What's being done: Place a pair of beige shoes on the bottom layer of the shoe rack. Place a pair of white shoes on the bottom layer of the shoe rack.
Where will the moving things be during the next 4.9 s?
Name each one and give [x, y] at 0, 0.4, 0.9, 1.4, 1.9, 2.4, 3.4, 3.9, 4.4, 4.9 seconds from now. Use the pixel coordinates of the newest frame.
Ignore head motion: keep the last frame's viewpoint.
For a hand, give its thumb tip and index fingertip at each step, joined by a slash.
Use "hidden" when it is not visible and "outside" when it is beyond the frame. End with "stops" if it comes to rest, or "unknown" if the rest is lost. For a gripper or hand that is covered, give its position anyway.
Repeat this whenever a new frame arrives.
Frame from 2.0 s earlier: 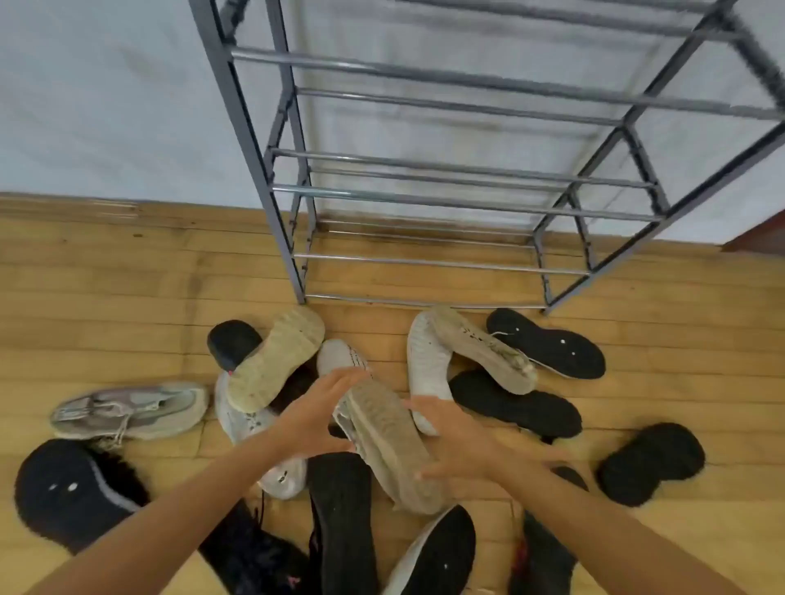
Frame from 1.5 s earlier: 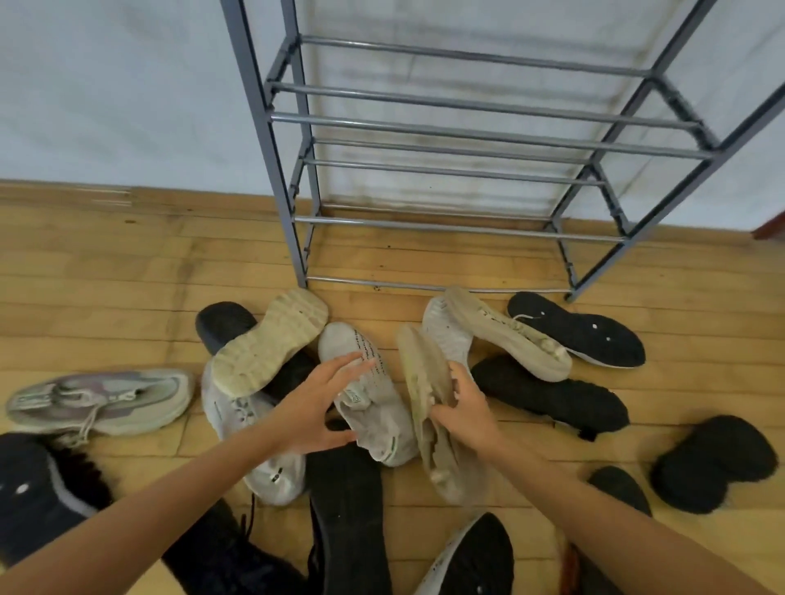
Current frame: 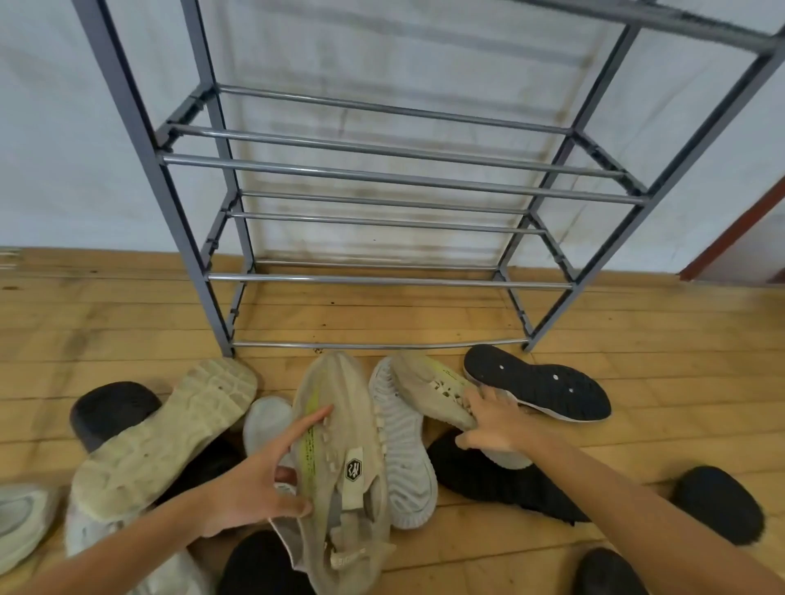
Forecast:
beige sneaker: [340, 472] [322, 466] [305, 327] [283, 303] [283, 297] [279, 303] [273, 300] stops
beige sneaker: [449, 399] [403, 419] [358, 314] [330, 295] [329, 291] [330, 294] [323, 300] stops
white sneaker with black dashes and green heel stripe: [267, 423] [267, 423] [267, 423] [267, 423] [267, 423] [267, 423] [267, 423] [294, 524] [322, 474] [355, 489]
left hand: [317, 510]/[337, 408] [295, 507]/[315, 391] [274, 335]/[282, 297] [311, 355]/[284, 300] [305, 341]/[292, 329] [296, 351]/[292, 320] [299, 397]/[291, 340] [293, 537]/[282, 452] [285, 528]/[257, 447] outside/[263, 527]
right hand: [457, 437]/[468, 389] [384, 458]/[404, 390] [336, 334]/[369, 304] [320, 345]/[334, 304] [318, 340]/[329, 301] [318, 338]/[330, 303] [310, 413]/[323, 362] [316, 529]/[312, 455] [363, 509]/[352, 423] [388, 532]/[385, 439]

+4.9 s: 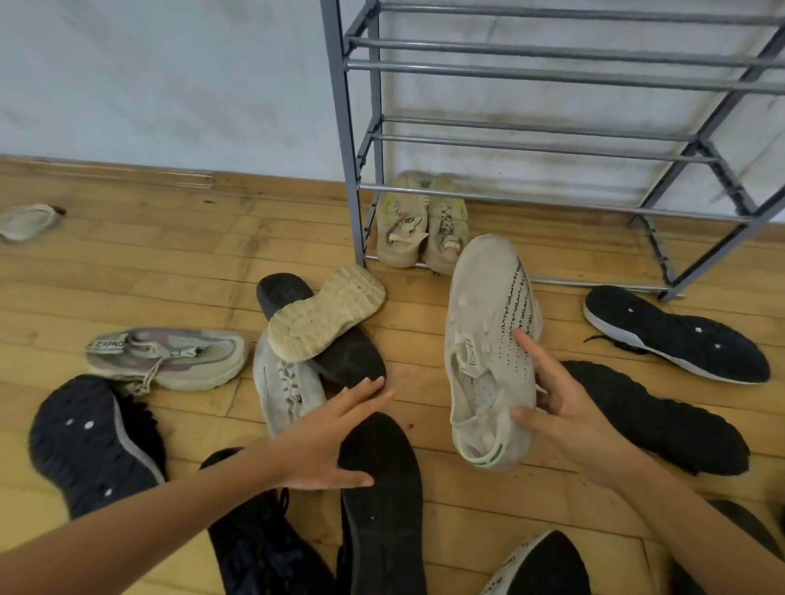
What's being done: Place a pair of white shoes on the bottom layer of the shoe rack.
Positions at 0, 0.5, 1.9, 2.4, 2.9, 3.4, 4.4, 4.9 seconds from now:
white sneaker with black dashes and green heel stripe: [492, 352] [579, 340] [609, 359] [536, 396] [497, 411] [485, 392] stops
white sneaker with DESIGN heel label: [536, 319] [536, 319] [516, 338] [479, 342] [445, 346] [467, 345] [452, 358] [438, 432]
white sneaker with DESIGN heel label: [288, 390] [288, 390] [288, 390] [288, 390] [288, 390] [288, 390] [299, 435] [303, 465]
left hand: [380, 477]/[399, 385] [487, 399]/[483, 332] [520, 371]/[498, 289] [484, 376]/[464, 292] [446, 380]/[427, 294] [461, 391]/[446, 292] [270, 454]/[293, 392] [311, 485]/[300, 409]
right hand: [505, 412]/[512, 334] [591, 394]/[600, 319] [615, 410]/[631, 341] [542, 444]/[549, 373] [490, 413]/[497, 353] [457, 401]/[469, 303] [444, 418]/[455, 319] [432, 475]/[439, 386]

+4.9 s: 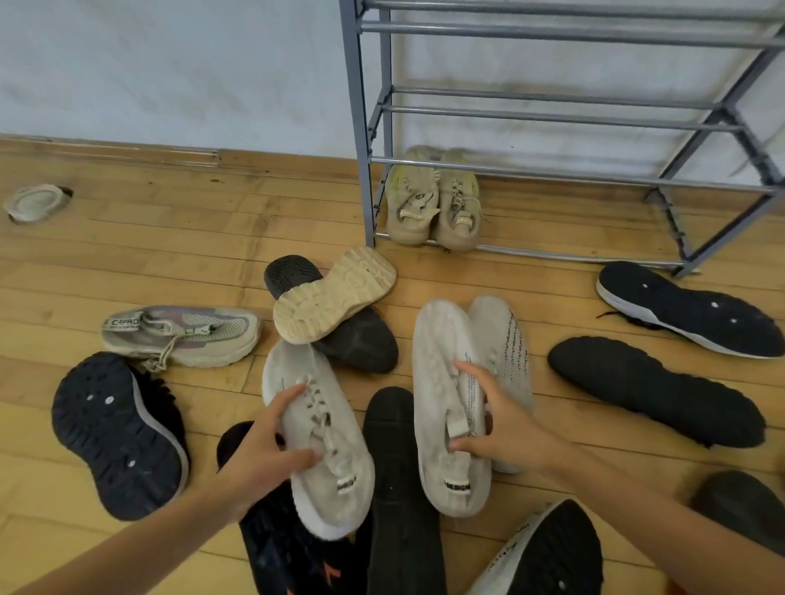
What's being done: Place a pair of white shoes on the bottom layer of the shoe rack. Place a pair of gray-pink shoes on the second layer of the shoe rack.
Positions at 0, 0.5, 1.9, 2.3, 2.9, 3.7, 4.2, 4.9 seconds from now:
white sneaker with DESIGN heel label: [450, 407] [554, 363] [609, 220] stops
white sneaker with DESIGN heel label: [318, 439] [452, 392] [545, 209] stops
gray-pink sneaker with cream sole: [334, 294] [334, 294] [334, 294] [334, 294] [369, 288] [388, 369] [409, 379] [404, 403]
left hand: [327, 458]/[313, 386] [456, 497]/[438, 374] [538, 314]/[549, 264] [451, 352]/[438, 297] [361, 300]/[391, 300] [378, 438]/[373, 382] [284, 365]/[283, 291] [180, 367]/[206, 310]
right hand: [446, 448]/[451, 362] [573, 420]/[582, 314] [615, 309]/[617, 276] [485, 381]/[475, 352] [417, 337]/[428, 313] [394, 402]/[393, 370] [418, 414]/[423, 375] [424, 454]/[416, 396]

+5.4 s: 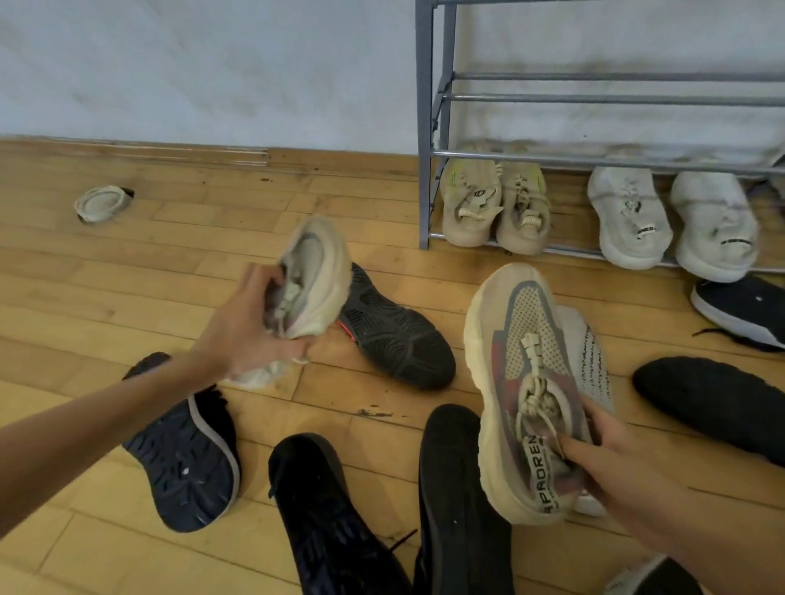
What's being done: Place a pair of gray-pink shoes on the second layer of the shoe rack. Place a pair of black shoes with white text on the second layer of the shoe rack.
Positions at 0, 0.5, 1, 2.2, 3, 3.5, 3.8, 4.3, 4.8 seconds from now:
gray-pink sneaker with cream sole: [525, 393] [613, 401] [560, 355] [461, 313] [544, 299] [489, 116] [493, 105] stops
gray-pink sneaker with cream sole: [298, 298] [507, 400] [504, 473] [714, 311] [737, 318] [566, 110] [573, 103] stops
black sneaker with red pull tabs: [392, 331] [392, 331] [392, 331] [392, 331] [392, 331] [392, 331] [392, 331] [381, 319] [448, 285]
left hand: [321, 351]/[291, 285] [496, 406]/[488, 368] [538, 386]/[505, 295] [434, 399]/[456, 255] [523, 328]/[509, 205] [472, 107]/[486, 95] [509, 213]/[512, 171] [370, 360]/[418, 299] [432, 273]/[436, 257]
right hand: [534, 435]/[539, 396] [616, 437]/[621, 399] [566, 405]/[566, 361] [677, 435]/[725, 244] [725, 400]/[765, 236] [571, 115]/[577, 96] [539, 246]/[535, 226] [409, 383]/[414, 323] [477, 317]/[472, 282]

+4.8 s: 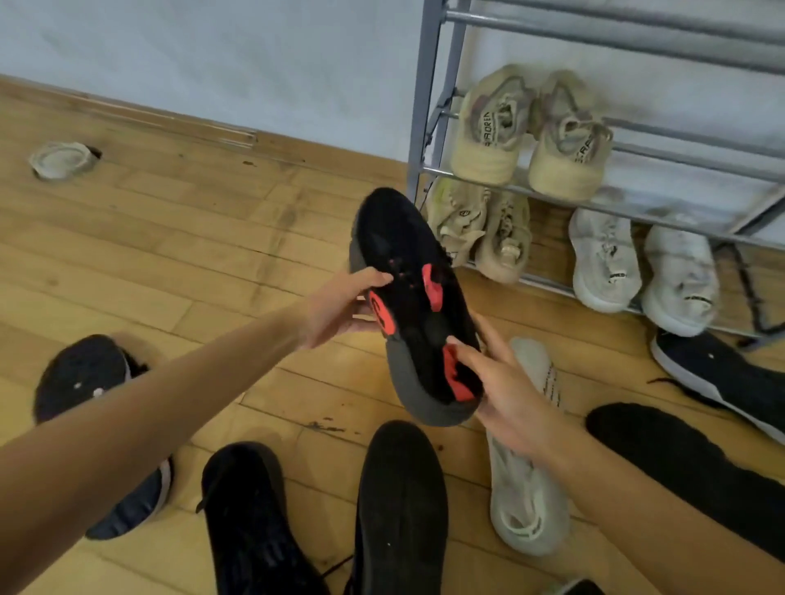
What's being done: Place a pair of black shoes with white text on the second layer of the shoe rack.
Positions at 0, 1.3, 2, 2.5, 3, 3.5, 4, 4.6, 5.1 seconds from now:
black sneaker with red pull tabs: [415, 307] [346, 488] [312, 491] [143, 488] outside outside outside outside [67, 510]
black sneaker with orange toe marks: [400, 512] [522, 506] [423, 487] [396, 499] [309, 441] stops
black sneaker with green stripes and white midsole: [101, 429] [101, 429] [101, 429] [101, 429] [101, 429] [101, 429] [76, 450] [60, 470] [237, 507]
left hand: [400, 291]/[408, 272] [307, 478]/[314, 369] [302, 467]/[305, 358] [207, 475]/[194, 367] outside outside outside outside [41, 559]/[35, 443]
right hand: [440, 342]/[440, 304] [538, 502]/[505, 475] [434, 502]/[415, 452] [411, 489]/[421, 428] [125, 438]/[75, 434] [169, 414]/[61, 430] [122, 438]/[34, 455] [76, 455]/[8, 465] [204, 535]/[190, 549]

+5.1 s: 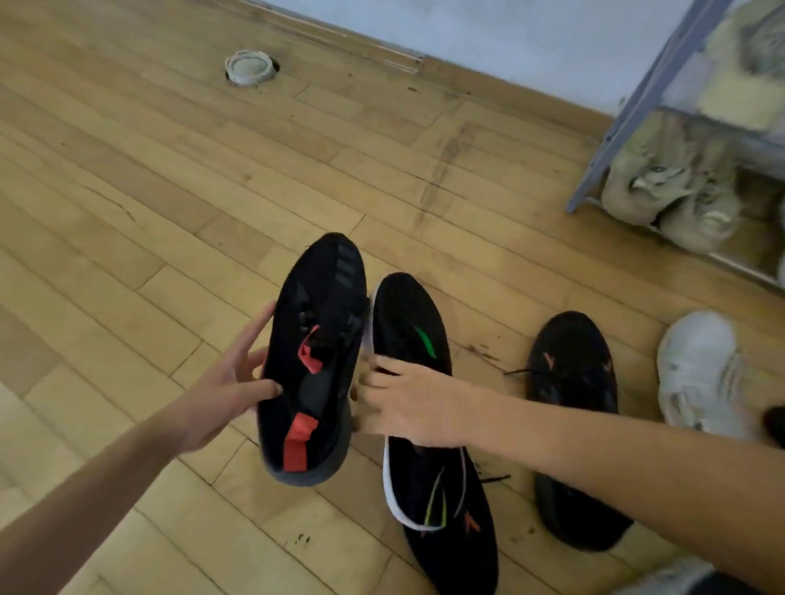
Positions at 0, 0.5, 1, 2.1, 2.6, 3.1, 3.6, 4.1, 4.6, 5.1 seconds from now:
black sneaker with red pull tabs: [313, 358] [321, 382] [417, 320] [350, 333] [486, 317] outside [767, 421] [763, 399] [771, 402] [753, 407]
black sneaker with green stripes and white midsole: [417, 399] [414, 407] [522, 354] [506, 299] stops
black sneaker with white text and mesh pattern: [775, 423] [775, 423] [775, 423] [775, 423] [775, 423] outside outside outside outside outside
left hand: [288, 390]/[281, 301] [302, 419]/[295, 329] [383, 358]/[388, 261] [325, 370]/[324, 276] [446, 359]/[471, 250] [756, 416]/outside [725, 440]/[764, 342] [713, 415]/[768, 313] [715, 429]/[760, 325] [697, 432]/[751, 334]
right hand: [392, 412]/[375, 421] [394, 396]/[417, 327] [516, 351]/[534, 278] [464, 429]/[399, 430] [671, 413]/[564, 393] outside outside outside outside outside

